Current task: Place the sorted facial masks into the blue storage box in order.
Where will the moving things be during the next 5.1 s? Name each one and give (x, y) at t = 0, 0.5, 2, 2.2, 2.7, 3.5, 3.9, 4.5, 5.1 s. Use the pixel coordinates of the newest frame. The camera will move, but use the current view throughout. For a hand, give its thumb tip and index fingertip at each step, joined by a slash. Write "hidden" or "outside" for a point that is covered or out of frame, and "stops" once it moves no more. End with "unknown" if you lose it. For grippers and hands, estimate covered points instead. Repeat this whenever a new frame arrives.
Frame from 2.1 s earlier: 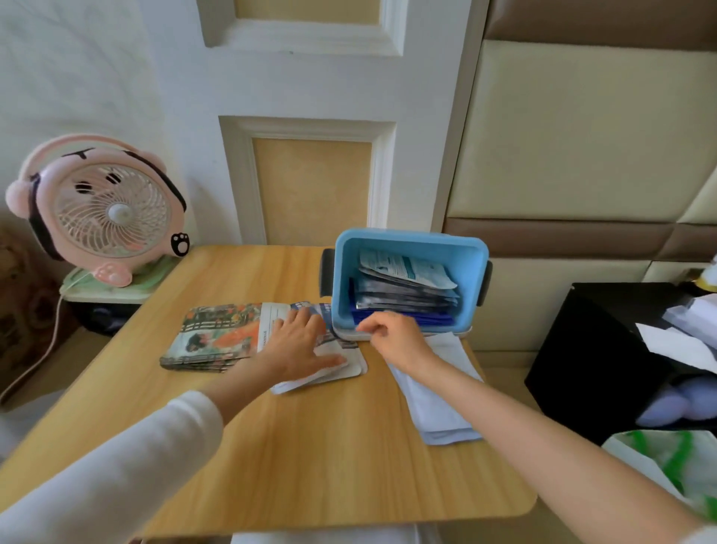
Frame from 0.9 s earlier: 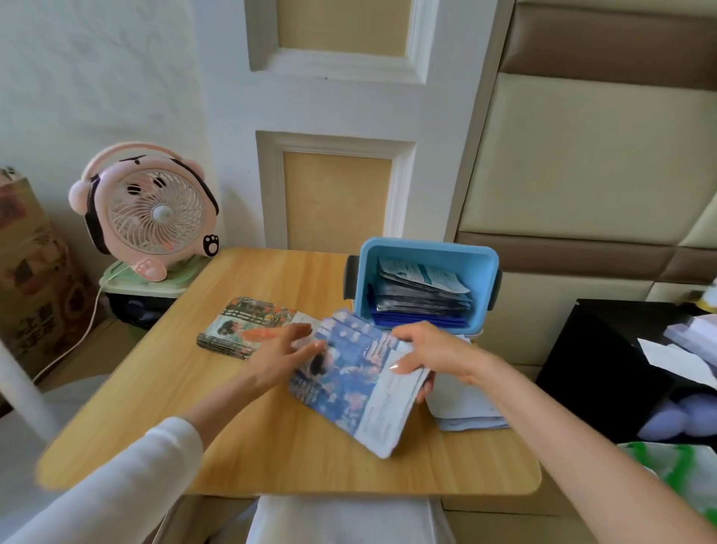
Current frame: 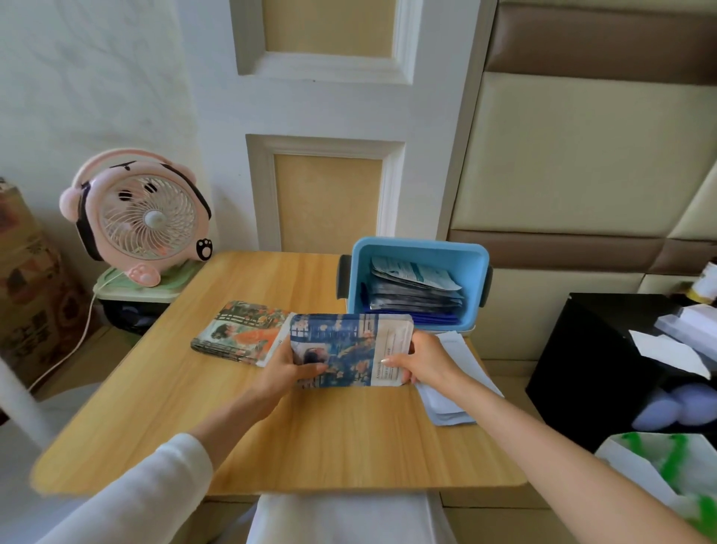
stack of blue illustrated facial mask packets: (351, 350) (350, 348) (409, 275) (416, 273) (416, 273) (416, 273) (416, 273) hidden hidden
stack of orange and green facial mask packets: (244, 333) (244, 333) (244, 333) (244, 333) (256, 339) (303, 330) (306, 331) (448, 271) (435, 279)
left hand: (323, 370)/(323, 346) (324, 350)/(310, 338) (374, 300)/(393, 282) (281, 304)/(276, 288) (244, 335)/(214, 335) (292, 351)/(284, 321) (258, 342)/(252, 335) (388, 273)/(388, 273) (392, 293)/(403, 275)
right hand: (385, 359)/(385, 345) (396, 337)/(400, 331) (449, 290)/(433, 274) (388, 322)/(365, 320) (298, 338)/(303, 334) (333, 341)/(336, 316) (345, 330)/(351, 320) (502, 285)/(499, 274) (475, 319)/(466, 295)

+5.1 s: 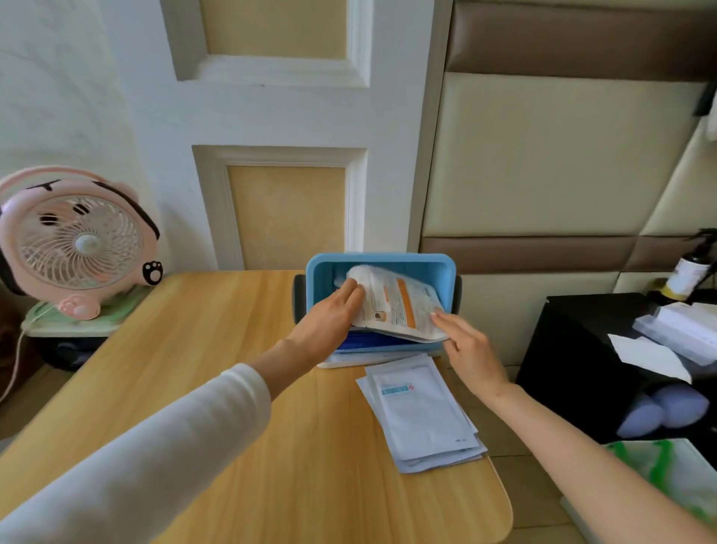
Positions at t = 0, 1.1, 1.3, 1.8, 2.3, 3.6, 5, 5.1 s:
stack of orange and green facial mask packets: (394, 304) (381, 284) (374, 286) (374, 286) (266, 306) (220, 324) stops
stack of white facial mask packets: (420, 412) (420, 412) (420, 412) (420, 412) (420, 412) (416, 414) (331, 408) (330, 412)
blue plastic storage box: (379, 305) (379, 305) (380, 303) (363, 304) (270, 325) (206, 347) stops
white plastic box lid: (370, 359) (370, 359) (370, 359) (358, 355) (273, 382) (240, 402) stops
left hand: (352, 319)/(363, 297) (357, 278)/(352, 268) (326, 293)/(325, 281) (298, 330)/(287, 322) (198, 356)/(186, 352) (388, 470)/(399, 422) (304, 432)/(290, 386) (307, 440)/(291, 393)
right hand: (446, 340)/(434, 315) (409, 290)/(409, 281) (443, 292)/(452, 287) (423, 336)/(435, 313) (344, 346)/(356, 320) (404, 409)/(425, 402) (352, 424)/(357, 382) (348, 429)/(357, 387)

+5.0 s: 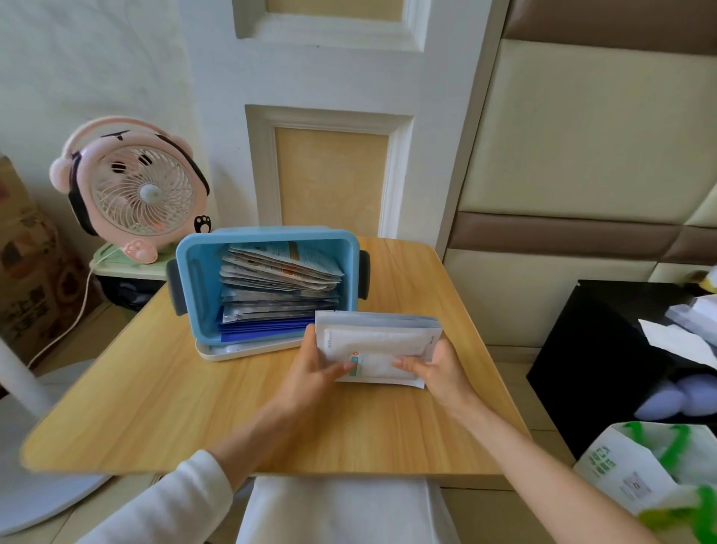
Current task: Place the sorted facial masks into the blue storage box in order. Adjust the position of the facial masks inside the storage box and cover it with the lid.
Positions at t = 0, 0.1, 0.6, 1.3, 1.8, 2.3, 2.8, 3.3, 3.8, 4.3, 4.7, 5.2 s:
stack of white facial mask packets: (376, 349) (375, 353) (373, 319) (347, 286) (302, 285) (281, 263) (274, 264) (296, 249) hidden hidden hidden hidden
blue plastic storage box: (269, 287) (269, 287) (269, 287) (269, 287) (269, 287) (269, 287) (263, 283) (280, 269) (380, 246) (396, 267) (391, 274) (383, 287)
white plastic box lid: (260, 349) (260, 349) (260, 349) (260, 349) (260, 349) (260, 349) (260, 349) (260, 349) (286, 313) (247, 296) stops
left hand: (351, 368)/(339, 328) (353, 376)/(339, 335) (327, 324)/(316, 308) (280, 289)/(277, 255) (280, 300)/(273, 282) (283, 283)/(279, 260) (207, 309)/(181, 290) (202, 274)/(184, 267) (305, 352)/(292, 326) (323, 304)/(328, 300) (351, 330)/(360, 345) (397, 323)/(394, 287)
right hand: (393, 366)/(399, 331) (389, 371)/(398, 337) (395, 340)/(404, 317) (388, 295)/(381, 274) (338, 289)/(332, 273) (315, 265)/(304, 253) (292, 245)/(297, 242) (293, 232)/(302, 228) (430, 230)/(435, 251) (441, 268)/(448, 292) (433, 295)/(428, 301) (422, 324)/(418, 327)

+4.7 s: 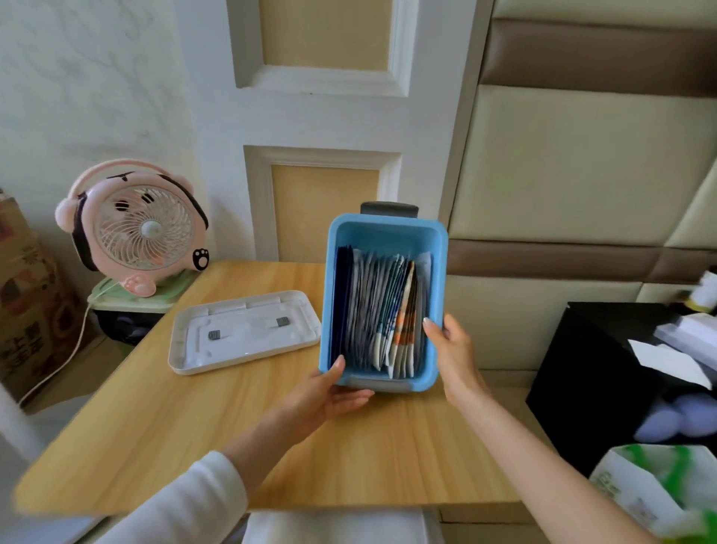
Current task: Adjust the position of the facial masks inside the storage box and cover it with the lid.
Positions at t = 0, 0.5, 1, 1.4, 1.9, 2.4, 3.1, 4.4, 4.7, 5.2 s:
blue plastic storage box: (383, 303) (376, 316) (375, 317) (372, 313) (371, 315) (358, 317) (360, 316) (372, 318) (377, 319) (383, 314)
left hand: (346, 359)/(355, 373) (390, 351)/(386, 317) (419, 352)/(425, 304) (408, 362)/(412, 315) (397, 358)/(396, 313) (399, 312)/(400, 308) (391, 273)/(387, 283) (419, 356)/(396, 326) (424, 345)/(410, 299) (400, 351)/(402, 329)
right hand: (425, 322)/(420, 328) (415, 351)/(411, 354) (414, 361)/(413, 340) (429, 299)/(429, 285) (425, 302)/(429, 297) (406, 309)/(414, 318) (403, 313)/(405, 315) (428, 312)/(431, 283) (416, 319)/(430, 326) (422, 325)/(421, 317)

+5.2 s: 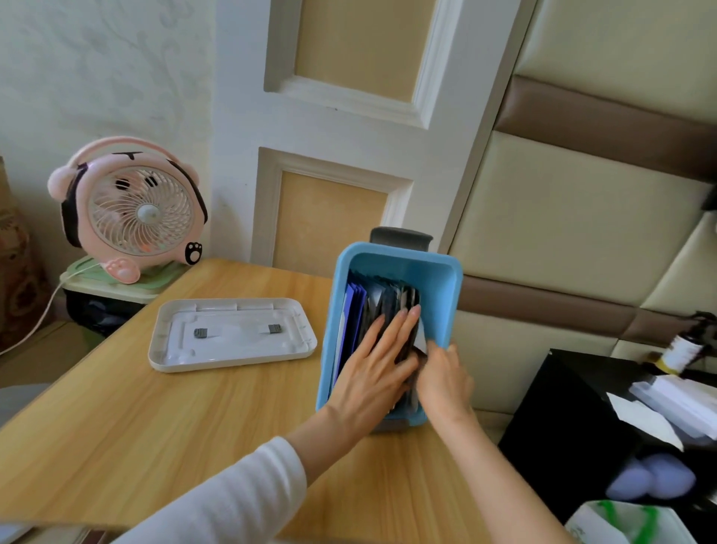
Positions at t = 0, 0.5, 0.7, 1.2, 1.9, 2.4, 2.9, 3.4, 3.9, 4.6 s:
blue plastic storage box: (389, 333) (376, 317) (376, 310) (375, 327) (370, 333) stops
left hand: (403, 374)/(408, 352) (358, 370)/(371, 339) (365, 388)/(363, 379) (348, 421)/(361, 421) (399, 350)/(387, 301) (406, 367)/(412, 322) (374, 338)/(359, 293) (401, 272)/(394, 282) (430, 283)/(422, 291) (399, 392)/(403, 384)
right hand: (426, 350)/(424, 342) (412, 338)/(413, 346) (416, 326)/(417, 335) (423, 346)/(428, 338) (424, 308)/(431, 313) (430, 310)/(431, 314) (426, 311)/(428, 310) (424, 314)/(427, 310) (419, 334)/(425, 313) (419, 337)/(429, 323)

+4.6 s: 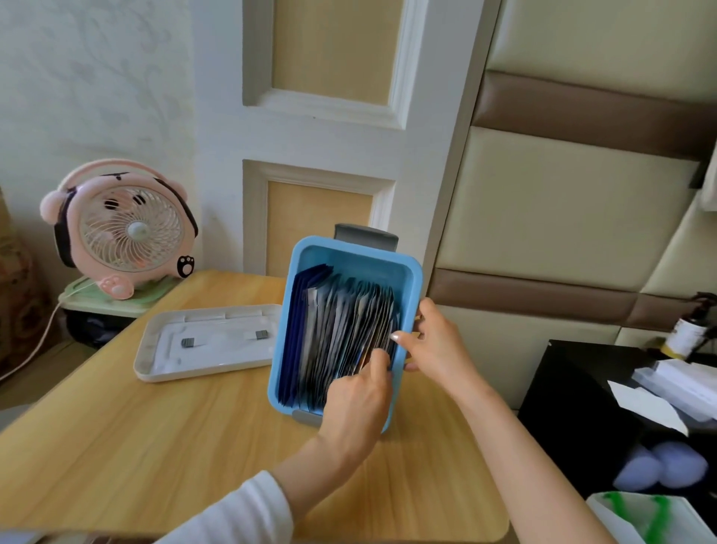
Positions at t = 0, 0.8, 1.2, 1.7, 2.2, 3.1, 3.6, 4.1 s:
blue plastic storage box: (345, 332) (346, 333) (346, 333) (345, 334) (344, 333) (346, 331) (356, 352) (358, 367)
left hand: (378, 388)/(378, 378) (374, 407)/(380, 383) (369, 364)/(370, 382) (359, 364)/(338, 318) (351, 350)/(319, 308) (278, 373)/(242, 365) (268, 319)/(258, 310) (364, 326)/(356, 284)
right hand: (393, 331)/(401, 316) (394, 332)/(400, 316) (394, 331)/(400, 314) (393, 329)/(397, 314) (392, 333)/(395, 318) (407, 272)/(395, 267) (438, 326)/(456, 351) (414, 304)/(415, 286)

